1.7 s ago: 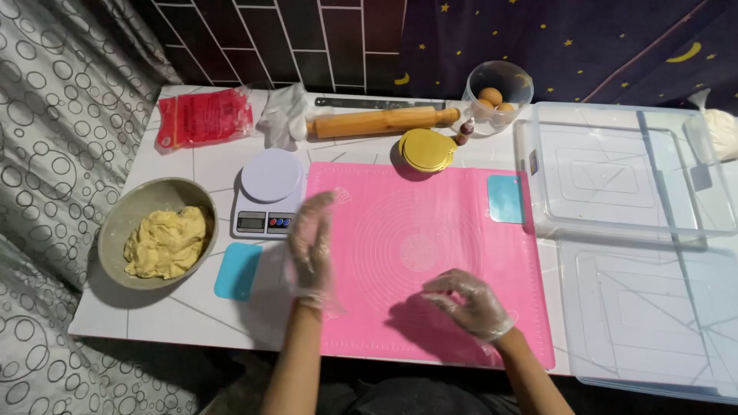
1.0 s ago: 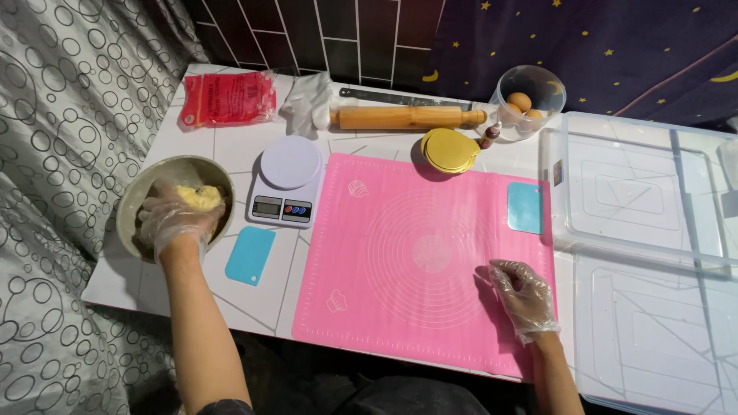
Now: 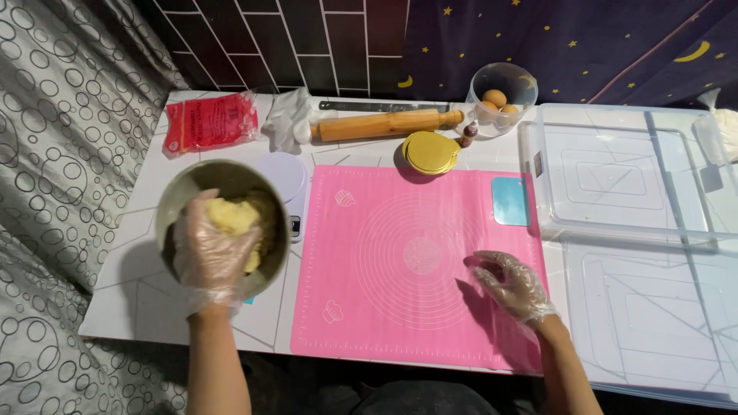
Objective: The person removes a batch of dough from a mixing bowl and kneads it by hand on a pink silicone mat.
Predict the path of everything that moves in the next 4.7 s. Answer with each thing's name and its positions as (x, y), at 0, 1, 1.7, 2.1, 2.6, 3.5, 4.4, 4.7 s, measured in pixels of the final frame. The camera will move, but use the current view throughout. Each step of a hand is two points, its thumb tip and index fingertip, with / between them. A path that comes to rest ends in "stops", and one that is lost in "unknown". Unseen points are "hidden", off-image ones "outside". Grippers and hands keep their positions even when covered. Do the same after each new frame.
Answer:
grey-green mixing bowl: (223, 229) (363, 201) (359, 201) (360, 198) (363, 199) (364, 192) (400, 151) (418, 145)
lump of yellow dough: (234, 228) (367, 200) (359, 202) (359, 199) (359, 198) (339, 187) (355, 232) (393, 239)
left hand: (255, 226)/(215, 193) (396, 221)/(359, 174) (367, 195)/(348, 169) (397, 221)/(379, 165) (391, 204)/(375, 180) (330, 166)/(332, 151) (314, 226)/(333, 217) (383, 215)/(382, 214)
right hand: (467, 268)/(469, 252) (392, 191)/(403, 182) (393, 197)/(388, 180) (401, 200)/(396, 188) (400, 200)/(391, 187) (402, 204)/(398, 193) (421, 179)/(437, 155) (444, 180)/(448, 168)

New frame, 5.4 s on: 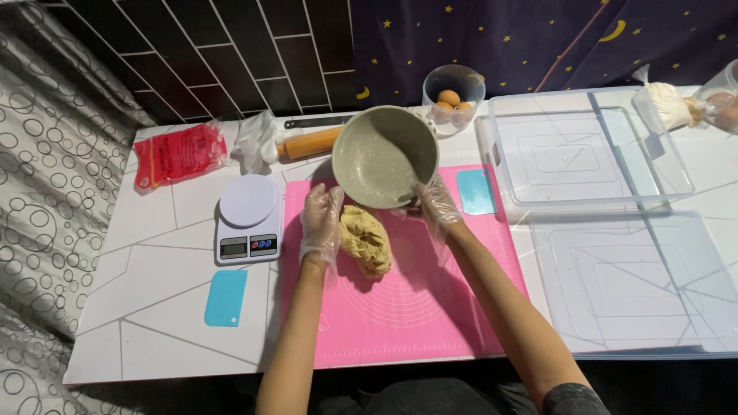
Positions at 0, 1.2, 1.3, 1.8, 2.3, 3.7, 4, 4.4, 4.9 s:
grey-green mixing bowl: (385, 157) (127, 229) (131, 239) stops
lump of yellow dough: (364, 240) (364, 240) (364, 240) (354, 231) (383, 224) (389, 244) (390, 242) (386, 236) (386, 236)
left hand: (338, 190)/(323, 183) (148, 272)/(159, 263) (148, 279)/(164, 278) (173, 280)/(151, 295) (338, 255)/(319, 234) (385, 234)/(386, 224) (368, 228)/(386, 219) (346, 223)/(350, 193) (445, 263)/(423, 264)
right hand: (412, 184)/(416, 170) (394, 214)/(395, 200) (394, 215)/(395, 201) (346, 256)/(352, 211) (386, 226)/(384, 191) (410, 239)/(410, 232) (423, 215)/(408, 205) (453, 212)/(429, 180) (442, 186)/(446, 161)

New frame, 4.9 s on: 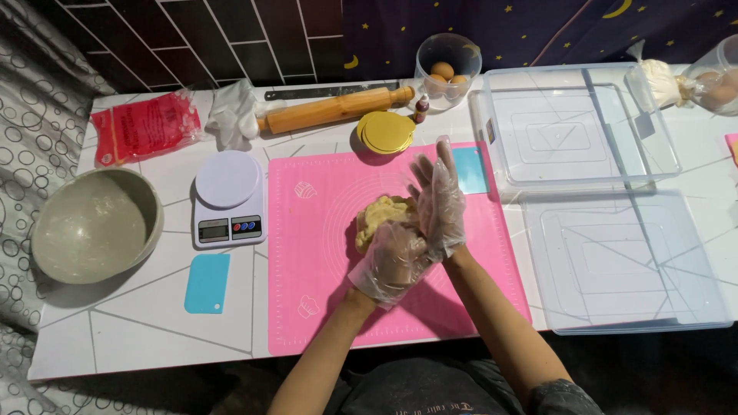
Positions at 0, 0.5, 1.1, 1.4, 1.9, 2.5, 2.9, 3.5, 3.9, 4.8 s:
lump of yellow dough: (384, 222) (384, 222) (384, 222) (398, 224) (388, 219) (396, 222) (395, 220) (411, 235) (400, 249) (393, 232)
left hand: (439, 246)/(417, 248) (440, 250)/(431, 263) (388, 183)/(348, 141) (387, 210)/(391, 192) (399, 253)/(376, 194) (398, 229)/(383, 197) (396, 216)/(379, 193) (411, 243)/(387, 203) (428, 274)/(401, 225) (338, 207)/(340, 183)
right hand: (442, 167)/(445, 140) (453, 167)/(412, 155) (375, 279)/(394, 283) (389, 260)/(392, 227) (390, 250)/(386, 200) (412, 222)/(408, 181) (436, 197)/(426, 178) (420, 211)/(424, 218) (407, 206)/(401, 206) (427, 180)/(414, 167)

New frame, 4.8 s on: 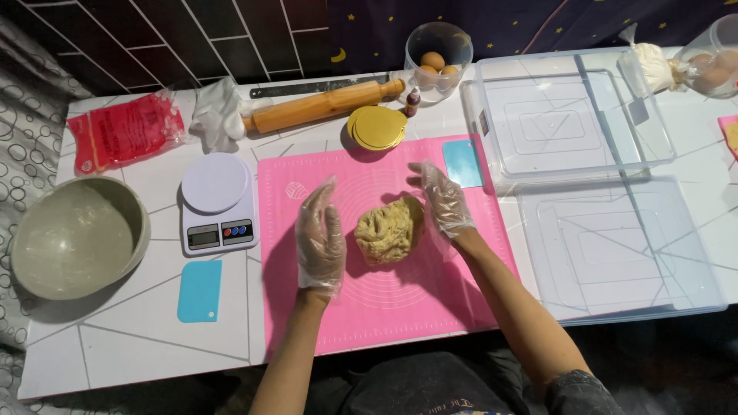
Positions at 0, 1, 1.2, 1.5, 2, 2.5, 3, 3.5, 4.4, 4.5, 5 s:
lump of yellow dough: (389, 231) (377, 245) (383, 239) (391, 239) (404, 257) (385, 242) (376, 243) (437, 195) (465, 202) (473, 203) (482, 205)
left hand: (330, 207)/(332, 182) (359, 228)/(365, 207) (383, 237)/(364, 201) (388, 258)/(370, 219) (419, 290)/(409, 245) (351, 227)/(338, 198) (340, 229)/(328, 198) (332, 228)/(322, 198) (318, 222)/(301, 195) (327, 222)/(306, 195) (354, 226)/(328, 197)
right hand: (421, 175)/(407, 162) (362, 251)/(368, 223) (367, 240)/(366, 220) (439, 169)/(408, 165) (399, 215)/(398, 227) (419, 179)/(401, 170) (365, 263)/(359, 241) (422, 186)/(424, 171) (489, 177)/(454, 177) (490, 178)/(458, 178) (510, 174)/(485, 176)

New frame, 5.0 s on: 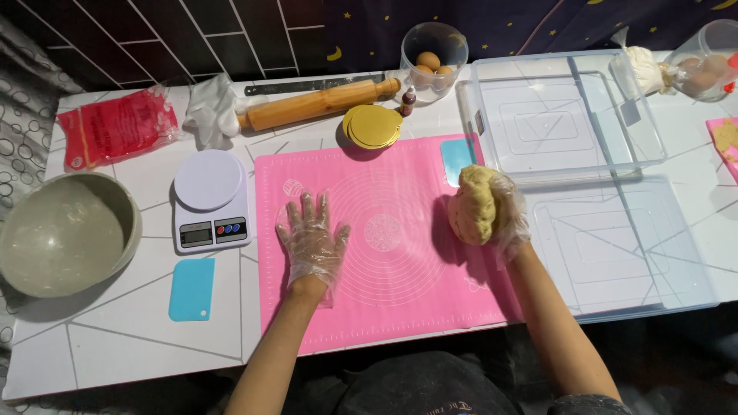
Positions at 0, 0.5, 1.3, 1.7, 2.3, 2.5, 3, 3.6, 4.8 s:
lump of yellow dough: (475, 205) (395, 200) (395, 222) (393, 221) (380, 218) (383, 221) (386, 218) stops
left hand: (348, 226)/(322, 196) (341, 222)/(321, 196) (407, 224)/(398, 186) (393, 202)/(394, 186) (315, 165)/(329, 154) (325, 183)/(338, 163) (361, 220)/(367, 198) (450, 252)/(428, 240) (356, 185)/(305, 148)
right hand: (503, 174)/(478, 177) (394, 196)/(406, 163) (451, 167)/(430, 150) (417, 185)/(399, 159) (378, 173)/(367, 176) (388, 170)/(366, 179) (462, 167)/(419, 122) (439, 148)/(419, 119) (369, 272)/(368, 244)

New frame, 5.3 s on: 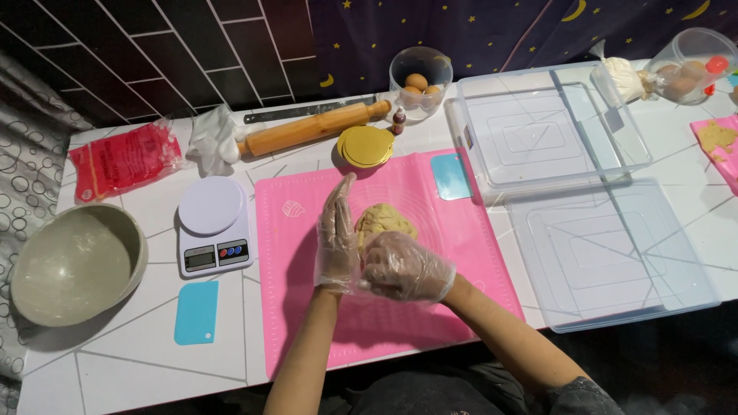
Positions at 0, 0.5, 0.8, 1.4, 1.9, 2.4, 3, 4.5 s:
lump of yellow dough: (384, 231) (379, 233) (384, 242) (377, 239) (379, 241) (379, 240) (379, 240) (408, 232)
left hand: (341, 220)/(349, 189) (402, 247)/(376, 209) (387, 258)/(371, 214) (382, 247)/(361, 226) (366, 253)/(358, 220) (345, 241)/(328, 214) (347, 228)/(346, 202) (346, 227)/(352, 199)
right hand: (371, 284)/(379, 277) (384, 233)/(375, 209) (402, 214)/(376, 211) (374, 224)/(375, 216) (392, 230)/(386, 200) (422, 209)/(417, 186) (366, 239)/(364, 198) (372, 256)/(403, 203)

